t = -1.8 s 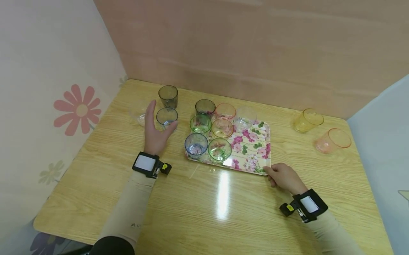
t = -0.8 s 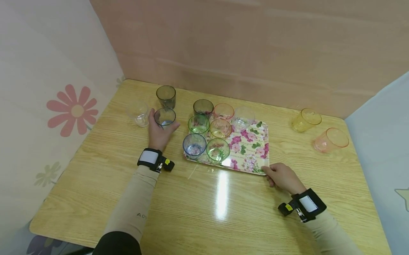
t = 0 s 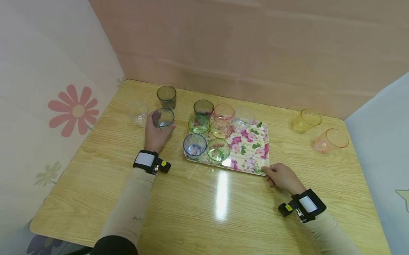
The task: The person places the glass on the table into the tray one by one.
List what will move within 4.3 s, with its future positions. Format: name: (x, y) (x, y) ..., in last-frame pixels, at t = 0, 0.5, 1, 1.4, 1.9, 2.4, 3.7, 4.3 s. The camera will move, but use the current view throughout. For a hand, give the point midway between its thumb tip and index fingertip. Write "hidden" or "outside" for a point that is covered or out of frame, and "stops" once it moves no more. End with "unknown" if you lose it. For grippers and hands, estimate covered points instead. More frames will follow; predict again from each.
blue transparent glass: (164, 120) (163, 124) (173, 133) (196, 144) (229, 163) (238, 167) (253, 156) (254, 143)
left hand: (167, 117) (167, 122) (180, 132) (204, 143) (234, 163) (241, 169) (180, 136) (187, 149)
right hand: (270, 176) (273, 171) (281, 152) (267, 147) (255, 142) (256, 148) (258, 157) (259, 143)

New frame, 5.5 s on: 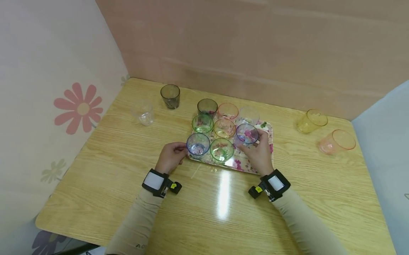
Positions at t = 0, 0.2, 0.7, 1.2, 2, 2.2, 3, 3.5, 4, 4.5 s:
left hand: (190, 149) (190, 149) (190, 149) (190, 150) (190, 149) (190, 149) (186, 143) (142, 95) (119, 98) (140, 106)
right hand: (250, 138) (250, 138) (250, 138) (259, 140) (279, 174) (277, 176) stops

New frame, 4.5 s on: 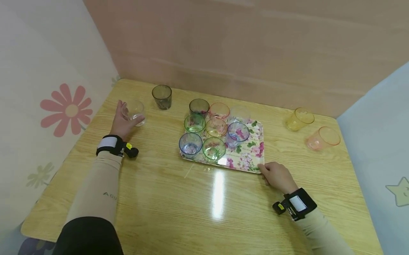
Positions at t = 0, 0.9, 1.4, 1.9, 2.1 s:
clear colorless glass: (135, 113) (141, 118) (147, 120) (166, 132) (182, 141)
left hand: (131, 107) (146, 113) (153, 118) (173, 130) (189, 142)
right hand: (266, 174) (265, 174) (265, 174) (272, 162) (269, 157)

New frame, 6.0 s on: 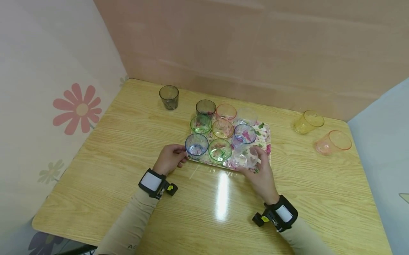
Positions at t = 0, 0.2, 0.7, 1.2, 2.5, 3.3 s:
left hand: (189, 152) (189, 152) (189, 152) (189, 152) (188, 151) (162, 83)
right hand: (249, 158) (247, 158) (248, 158) (280, 155) (274, 176) (275, 176)

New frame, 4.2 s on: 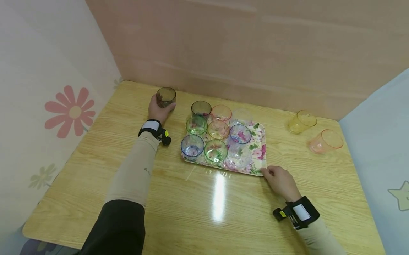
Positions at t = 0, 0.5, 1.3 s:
dark gray transparent glass: (166, 98) (165, 98) (171, 106)
left hand: (169, 98) (169, 98) (175, 106)

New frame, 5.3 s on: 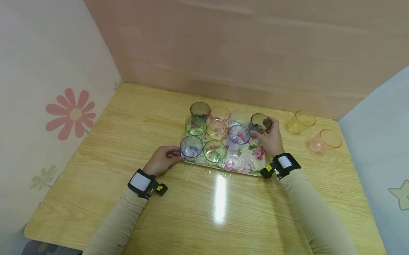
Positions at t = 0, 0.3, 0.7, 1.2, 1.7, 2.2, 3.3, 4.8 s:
pink transparent glass: (324, 142) (324, 142) (324, 142) (324, 142) (324, 142) (325, 142) (323, 144) (264, 145)
right hand: (265, 124) (266, 124) (284, 121) (335, 124) (354, 138) (338, 140) (331, 141) (266, 142)

